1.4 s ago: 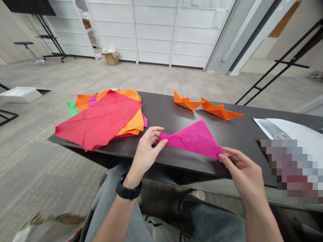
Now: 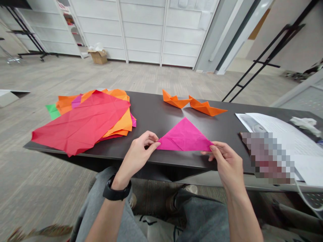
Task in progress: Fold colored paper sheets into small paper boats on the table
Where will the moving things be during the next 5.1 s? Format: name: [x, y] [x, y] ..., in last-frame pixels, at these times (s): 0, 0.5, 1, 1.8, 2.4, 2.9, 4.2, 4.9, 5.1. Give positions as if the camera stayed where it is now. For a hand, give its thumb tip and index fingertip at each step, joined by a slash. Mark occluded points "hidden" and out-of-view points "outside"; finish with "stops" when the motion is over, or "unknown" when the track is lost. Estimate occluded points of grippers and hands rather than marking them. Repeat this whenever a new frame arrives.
magenta folded paper: [184, 137] [184, 137] [187, 138] [186, 136] [185, 134] [167, 148] [173, 137] [182, 136] [179, 135]
left hand: [160, 142]/[158, 141] [158, 141]/[159, 140] [161, 142]/[160, 140] [159, 141]/[159, 135] [159, 142]/[158, 136] [154, 137]/[154, 135] [162, 139]/[147, 134] [180, 152]/[179, 144] [180, 152]/[173, 140]
right hand: [210, 145]/[208, 144] [206, 147]/[205, 146] [206, 147]/[205, 141] [208, 146]/[203, 147] [210, 146]/[210, 136] [170, 161]/[166, 150] [190, 147]/[186, 147] [183, 155]/[177, 154] [186, 154]/[181, 153]

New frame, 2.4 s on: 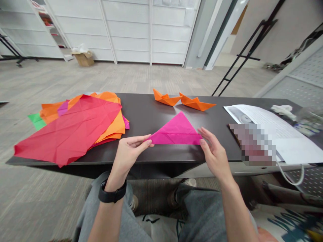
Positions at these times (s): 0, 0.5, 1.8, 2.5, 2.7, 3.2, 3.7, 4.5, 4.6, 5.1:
magenta folded paper: [178, 131] [161, 146] [166, 136] [174, 133] [171, 133] [174, 145] [175, 148] [170, 151] stops
left hand: [153, 141]/[152, 136] [147, 138]/[148, 135] [155, 138]/[140, 136] [173, 149]/[172, 142] [173, 149]/[166, 139] [157, 147]/[158, 140] [156, 146]/[161, 143] [150, 150]/[160, 149] [150, 152]/[160, 148] [153, 169]/[170, 159]
right hand: [202, 140]/[201, 130] [165, 159]/[160, 148] [183, 143]/[180, 144] [177, 152]/[171, 152] [180, 150]/[175, 150] [193, 144]/[188, 146] [186, 143]/[182, 143] [189, 151]/[170, 143] [187, 154]/[167, 145] [184, 159]/[165, 147]

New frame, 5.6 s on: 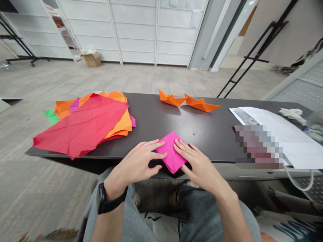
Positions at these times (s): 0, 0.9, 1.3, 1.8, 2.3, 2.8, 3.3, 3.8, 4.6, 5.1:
magenta folded paper: [173, 152] [175, 150] [175, 147] [171, 147] [171, 147] [178, 140] [181, 142] [174, 149] [174, 143] [175, 141]
left hand: [159, 166]/[168, 157] [163, 144]/[169, 142] [167, 155]/[174, 146] [154, 150]/[157, 146] [162, 144]/[158, 132] [176, 145]/[170, 138] [162, 146]/[168, 130] [156, 151]/[166, 148] [160, 144]/[162, 142] [166, 159]/[173, 147]
right hand: [182, 161]/[172, 146] [184, 142]/[180, 140] [181, 157]/[177, 144] [188, 154]/[185, 145] [184, 155]/[189, 140] [178, 155]/[173, 148] [197, 151]/[187, 140] [189, 160]/[178, 151] [188, 147]/[184, 141] [179, 157]/[172, 145]

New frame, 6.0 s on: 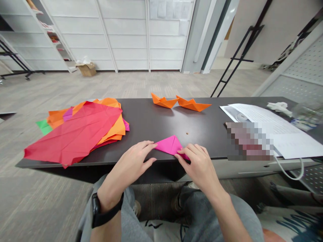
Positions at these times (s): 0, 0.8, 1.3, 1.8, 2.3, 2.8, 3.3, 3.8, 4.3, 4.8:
magenta folded paper: [171, 146] [166, 139] [169, 147] [166, 153] [164, 152] [163, 147] [164, 148] [165, 150] [167, 149] [168, 151]
left hand: [153, 158]/[158, 147] [170, 147]/[168, 145] [156, 146]/[161, 145] [155, 153]/[167, 148] [155, 172]/[166, 162] [154, 180]/[169, 162] [160, 180]/[168, 155] [159, 153]/[160, 144] [161, 148]/[159, 139] [160, 149]/[161, 143]
right hand: [178, 153]/[178, 154] [177, 155]/[170, 150] [178, 143]/[172, 141] [178, 154]/[164, 145] [176, 163]/[163, 146] [177, 164]/[161, 149] [180, 164]/[162, 150] [179, 160]/[165, 155] [177, 143]/[170, 141] [177, 149]/[171, 148]

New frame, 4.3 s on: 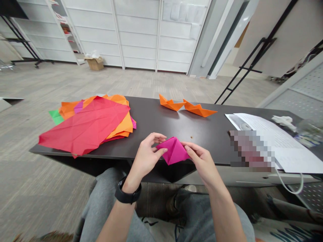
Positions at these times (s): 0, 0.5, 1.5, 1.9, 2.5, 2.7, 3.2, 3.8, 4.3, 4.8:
magenta folded paper: [173, 151] [174, 152] [177, 167] [180, 159] [175, 149] [173, 149] [174, 148] [172, 152] [172, 155] [173, 152]
left hand: [167, 149]/[166, 140] [167, 150]/[168, 144] [172, 155]/[171, 152] [163, 149]/[159, 143] [156, 143]/[166, 140] [154, 144]/[159, 146] [149, 142]/[154, 145] [156, 148]/[162, 149] [164, 156]/[166, 156] [166, 153]/[171, 150]
right hand: [184, 146]/[176, 143] [183, 151]/[176, 150] [188, 161]/[183, 164] [196, 147]/[193, 148] [195, 146]/[188, 138] [192, 148]/[186, 143] [190, 152]/[188, 151] [184, 156]/[177, 145] [179, 152]/[172, 151] [182, 150]/[174, 144]

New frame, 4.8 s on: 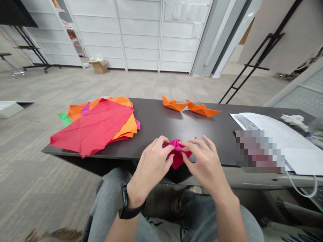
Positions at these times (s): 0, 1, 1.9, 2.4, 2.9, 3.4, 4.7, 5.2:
magenta folded paper: [177, 153] [180, 152] [178, 147] [180, 147] [180, 148] [180, 146] [181, 144] [179, 148]
left hand: [170, 153]/[175, 151] [167, 150]/[174, 151] [168, 147]/[170, 145] [156, 148]/[158, 151] [162, 147]/[156, 145] [163, 142]/[159, 140] [161, 147]/[163, 152] [158, 147]/[162, 150]
right hand: [186, 151]/[178, 145] [184, 148]/[183, 150] [194, 149]/[194, 145] [200, 152]/[203, 155] [198, 149]/[202, 142] [196, 148]/[199, 142] [200, 144]/[203, 147] [194, 155]/[193, 151]

